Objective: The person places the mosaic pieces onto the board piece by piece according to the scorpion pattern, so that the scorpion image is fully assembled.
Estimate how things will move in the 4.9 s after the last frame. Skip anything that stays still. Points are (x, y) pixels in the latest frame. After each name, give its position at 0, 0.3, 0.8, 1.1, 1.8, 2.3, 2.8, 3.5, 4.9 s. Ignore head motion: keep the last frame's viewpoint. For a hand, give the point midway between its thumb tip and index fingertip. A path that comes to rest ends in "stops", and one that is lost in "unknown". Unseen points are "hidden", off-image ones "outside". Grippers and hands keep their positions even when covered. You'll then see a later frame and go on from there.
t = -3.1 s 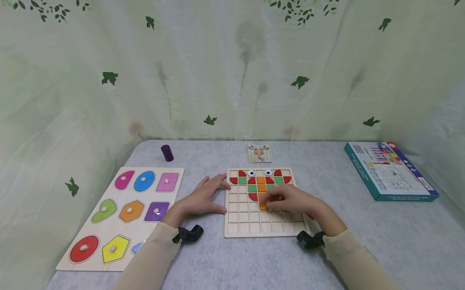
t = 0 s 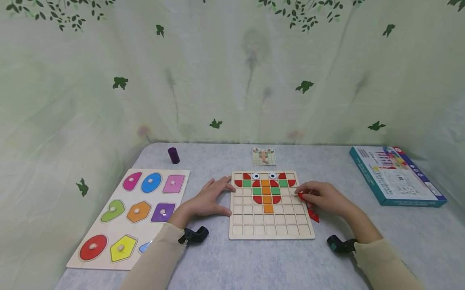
red quarter-circle mosaic piece: (302, 196) (294, 196) (279, 207) (273, 213) (271, 216) stops
right hand: (292, 195) (284, 196) (269, 205) (264, 210) (259, 219) (260, 220) (261, 220) (278, 205) (301, 207)

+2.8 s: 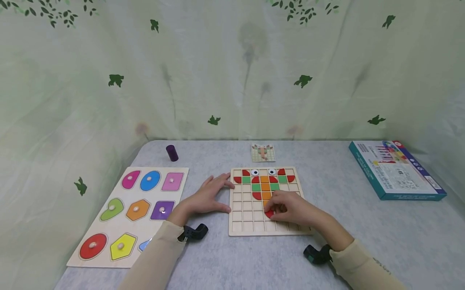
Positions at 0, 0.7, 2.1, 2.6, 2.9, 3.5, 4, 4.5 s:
red triangle mosaic piece: hidden hidden (309, 203) (308, 199) (304, 195) (292, 195) (282, 208) (278, 214)
right hand: (260, 216) (277, 201) (300, 203) (299, 198) (295, 196) (283, 199) (274, 207) (271, 213)

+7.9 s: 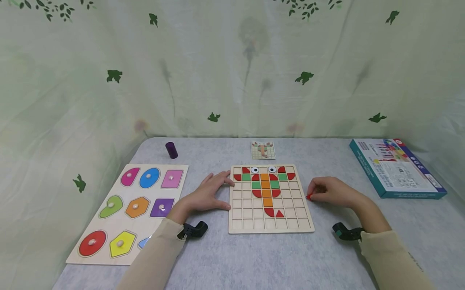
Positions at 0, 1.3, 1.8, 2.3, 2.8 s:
red triangle mosaic piece: (310, 197) (287, 214) (281, 219) stops
right hand: (302, 197) (278, 214) (272, 221) stops

